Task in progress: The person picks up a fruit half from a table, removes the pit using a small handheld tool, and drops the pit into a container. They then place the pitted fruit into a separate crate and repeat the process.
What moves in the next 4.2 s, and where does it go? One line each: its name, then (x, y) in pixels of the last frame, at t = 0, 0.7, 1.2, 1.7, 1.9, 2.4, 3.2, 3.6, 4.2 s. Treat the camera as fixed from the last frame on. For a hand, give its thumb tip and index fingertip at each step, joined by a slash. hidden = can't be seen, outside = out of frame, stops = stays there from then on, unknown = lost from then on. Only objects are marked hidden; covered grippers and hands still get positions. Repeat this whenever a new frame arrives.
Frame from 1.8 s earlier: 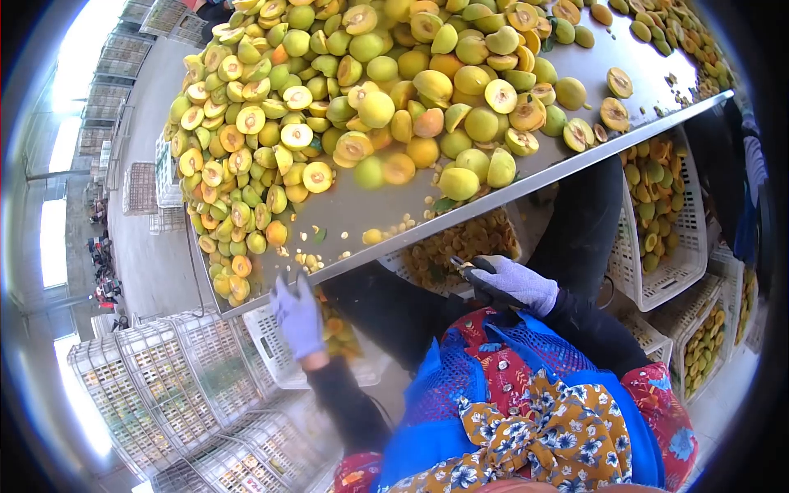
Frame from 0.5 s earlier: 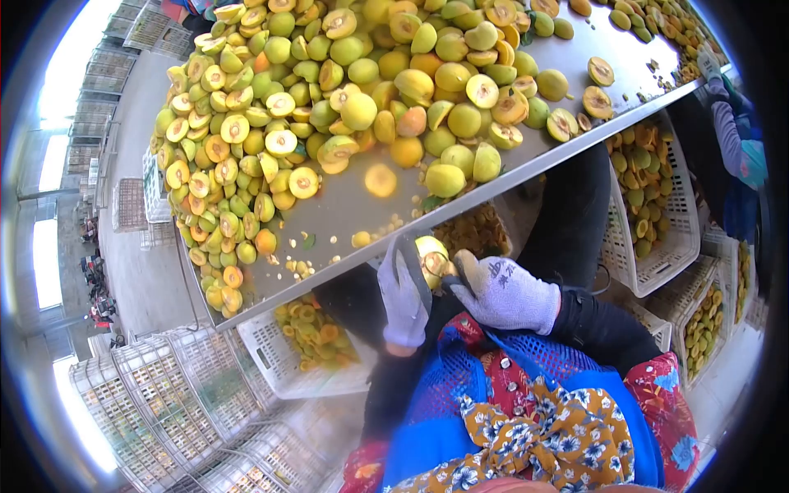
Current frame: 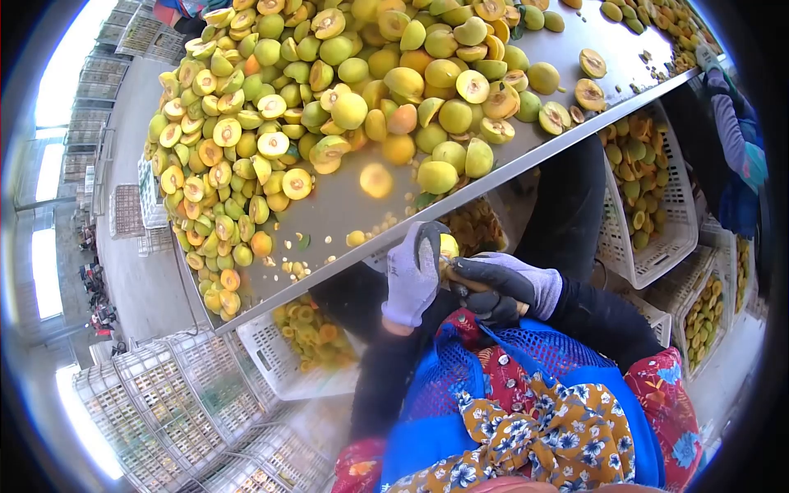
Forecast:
wooden-handled pitting tool: (461, 277) (454, 274) (456, 243) (438, 249) (437, 257) (461, 274) (475, 283) (470, 277) (468, 248)
yellow fruit half: (376, 180) (376, 180) (379, 191) (416, 240) (423, 247) (447, 261) (444, 280) (438, 267) (336, 291)
left hand: (431, 236)/(438, 229) (314, 272)/(294, 268) (390, 191)/(384, 180) (380, 237)/(413, 217) (390, 247)/(417, 224) (415, 248)/(442, 235) (440, 262)/(450, 242) (439, 251)/(454, 244) (334, 286)/(325, 276)
right hand: (457, 259)/(461, 292) (456, 280)/(452, 286) (470, 277)/(458, 250) (445, 278)/(440, 259) (440, 287)/(434, 270) (462, 255)/(462, 287) (474, 259)/(475, 289) (467, 252)/(468, 279) (473, 246)/(477, 274)

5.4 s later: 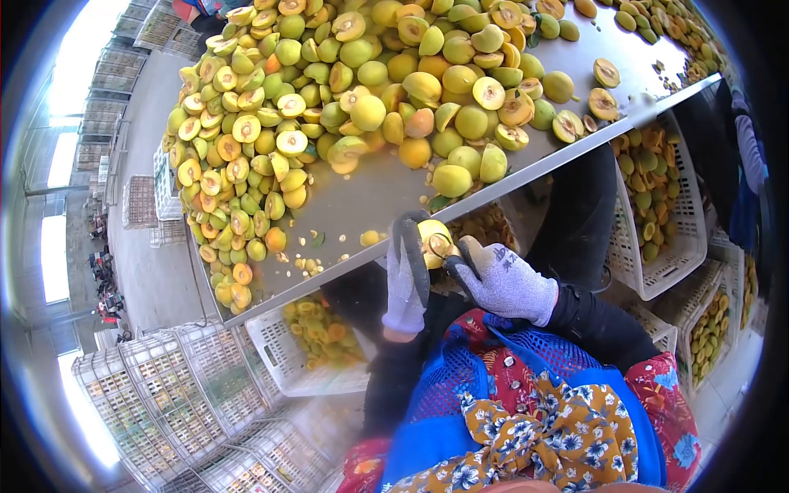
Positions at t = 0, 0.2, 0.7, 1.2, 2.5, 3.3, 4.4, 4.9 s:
wooden-handled pitting tool: (452, 253) (455, 257) (476, 273) (484, 267) (498, 278) (502, 277) (493, 279) (504, 259)
yellow fruit half: (433, 243) (438, 245) (449, 242) (458, 241) (483, 255) (491, 251) hidden hidden
left hand: (418, 233)/(421, 221) (421, 233)/(428, 224) (443, 240)/(441, 225) (454, 244)/(453, 223) (476, 230)/(487, 245) (479, 233)/(492, 239) (307, 314)/(294, 312) (467, 181)/(438, 161)
right hand: (456, 271)/(461, 261) (455, 278)/(458, 269) (475, 248)/(474, 282) (480, 247)/(489, 279) (495, 256)/(497, 287) (499, 262)/(497, 290) (496, 267)/(495, 295) (511, 288)/(501, 277)

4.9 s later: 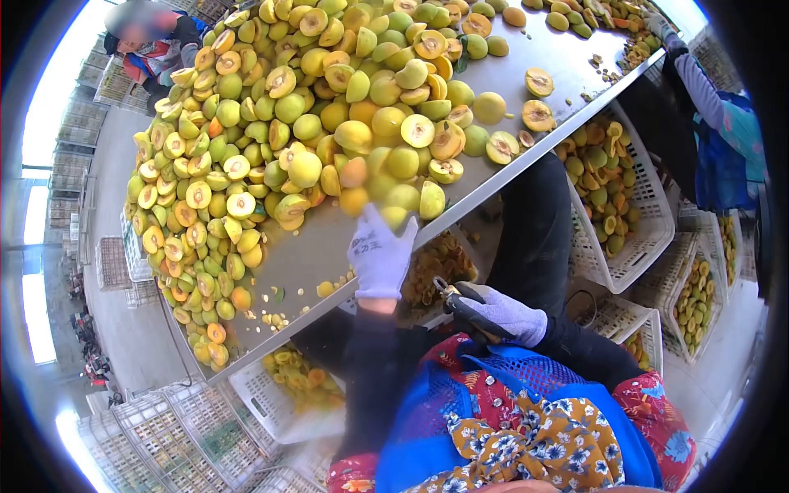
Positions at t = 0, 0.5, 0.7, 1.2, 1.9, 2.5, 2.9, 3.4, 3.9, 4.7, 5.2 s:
wooden-handled pitting tool: (450, 293) (423, 300) (425, 302) (435, 317) (445, 319) (436, 328) (427, 302) (425, 281) (403, 284) (404, 313) (417, 329)
yellow-green fruit half: (394, 218) (392, 288) (402, 298) (413, 289) (428, 297) (410, 294) (281, 366) hidden hidden hidden hidden
yellow fruit half: (291, 207) (291, 207) (291, 207) (291, 207) (291, 207) (291, 207) (291, 207) (307, 216) (374, 285) (387, 302) (403, 301)
left hand: (404, 224)/(374, 208) (357, 280)/(387, 259) (370, 288)/(400, 273) (395, 288)/(404, 274) (412, 291)/(425, 285) (385, 289)/(413, 285) (288, 356)/(274, 354) (296, 221)/(288, 215) (368, 292)/(366, 271) (367, 305)/(367, 290) (386, 309)/(389, 290)
right hand: (461, 320)/(450, 310) (432, 320)/(442, 299) (429, 324)/(441, 304) (434, 302)/(437, 331) (445, 304)/(451, 331) (440, 317)/(442, 344) (428, 308)/(419, 304) (423, 298)/(425, 279) (397, 305)/(403, 278) (404, 337)/(411, 325) (419, 312)/(426, 338)

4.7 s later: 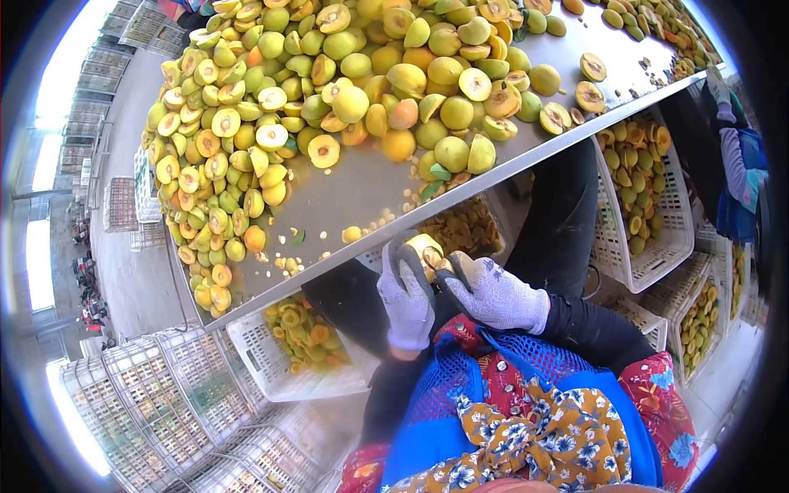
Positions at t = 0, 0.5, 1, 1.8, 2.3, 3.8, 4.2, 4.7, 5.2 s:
wooden-handled pitting tool: (445, 265) (460, 283) (475, 284) (458, 248) (439, 260) (478, 248) (459, 262) (458, 261) (457, 271)
yellow fruit half: (424, 253) (442, 255) (449, 250) hidden hidden hidden hidden hidden hidden
yellow fruit half: (323, 150) (323, 150) (323, 150) (336, 152) (415, 250) hidden hidden hidden hidden
orange fruit half: (397, 144) (397, 144) (397, 144) (397, 144) (397, 144) (402, 179) (437, 255) (438, 252) (437, 259)
left hand: (407, 250)/(407, 235) (427, 257)/(431, 239) (431, 248)/(431, 233) (342, 163)/(320, 152) (418, 248)/(417, 230) (401, 169)/(398, 158) (437, 251)/(436, 226) (433, 251)/(429, 229) (421, 250)/(430, 231)
right hand: (443, 291)/(449, 280) (464, 264)/(469, 294) (483, 270)/(488, 303) (462, 257)/(461, 271) (440, 279)/(451, 262) (478, 259)/(483, 249) (462, 283)/(474, 263) (460, 285)/(457, 274) (458, 298)/(457, 278)

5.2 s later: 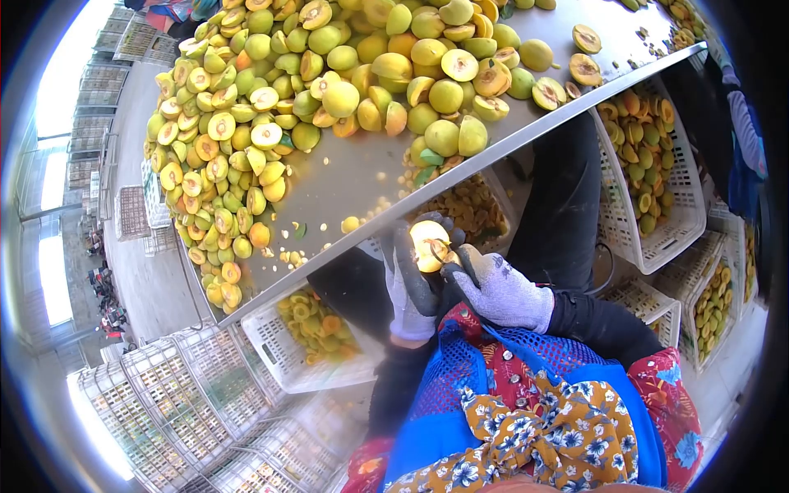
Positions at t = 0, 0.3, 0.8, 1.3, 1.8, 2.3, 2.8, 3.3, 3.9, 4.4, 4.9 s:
wooden-handled pitting tool: (451, 256) (454, 257) (452, 262) (457, 269) (463, 269) (453, 262) (454, 226) (437, 249) (456, 268) (451, 254) (456, 246)
orange fruit half: (429, 245) (429, 247) (433, 253) (441, 248) (446, 244) hidden hidden hidden hidden hidden hidden
large yellow fruit half: (340, 99) (340, 99) (340, 99) (340, 99) (340, 99) (340, 99) (357, 177) (412, 241) (437, 239) (306, 299) hidden
left hand: (408, 238)/(419, 217) (424, 248)/(424, 218) (438, 241)/(431, 229) (439, 239)/(439, 226) (429, 236)/(433, 222) (290, 199)/(269, 185) (344, 184)/(351, 158) (387, 235)/(412, 216) (409, 237)/(435, 223) (302, 288)/(287, 287) (354, 159)/(332, 149)
right hand: (453, 284)/(451, 264) (450, 272)/(450, 275) (450, 277)/(461, 268) (452, 261)/(450, 285) (467, 252)/(472, 283) (457, 250)/(450, 276) (457, 238)/(459, 243) (443, 268)/(449, 254) (459, 248)/(463, 280) (455, 240)/(450, 270) (455, 239)/(449, 251)

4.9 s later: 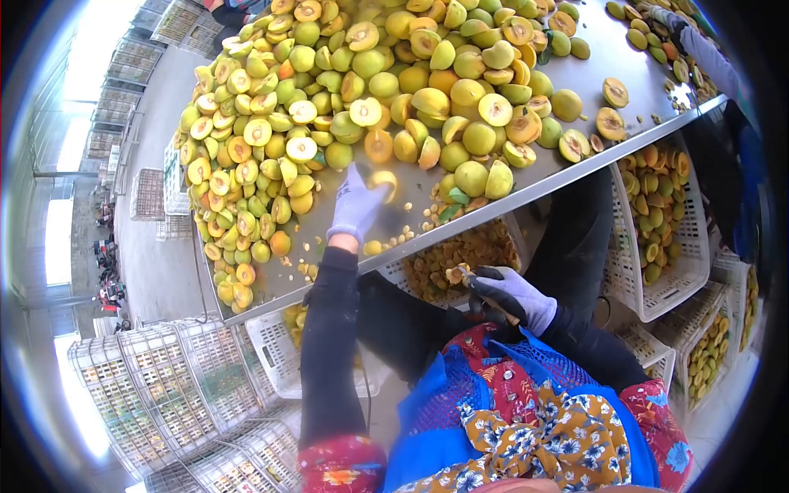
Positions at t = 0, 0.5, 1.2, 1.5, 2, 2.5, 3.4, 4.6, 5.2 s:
wooden-handled pitting tool: (472, 282) (461, 307) (454, 296) (453, 298) (464, 300) (454, 314) (431, 17) (347, 85) (438, 225)
yellow fruit half: (382, 186) (427, 280) (434, 293) (433, 286) (439, 281) (353, 322) hidden hidden hidden
yellow-green fruit half: hidden hidden hidden hidden hidden hidden hidden (328, 156) (383, 243)
left hand: (385, 186)/(365, 173) (401, 259)/(431, 252) (427, 280)/(438, 269) (421, 282)/(429, 268) (430, 274)/(455, 260) (350, 307)/(342, 297) (355, 204)/(347, 184) (334, 168)/(320, 145) (379, 246)/(373, 218)
right hand: (473, 276)/(465, 286) (467, 295)/(462, 311) (457, 313)/(468, 296) (449, 312)/(455, 309) (471, 280)/(467, 313) (458, 326)/(454, 328) (432, 30)/(429, 12) (347, 98)/(353, 86) (433, 249)/(440, 211)

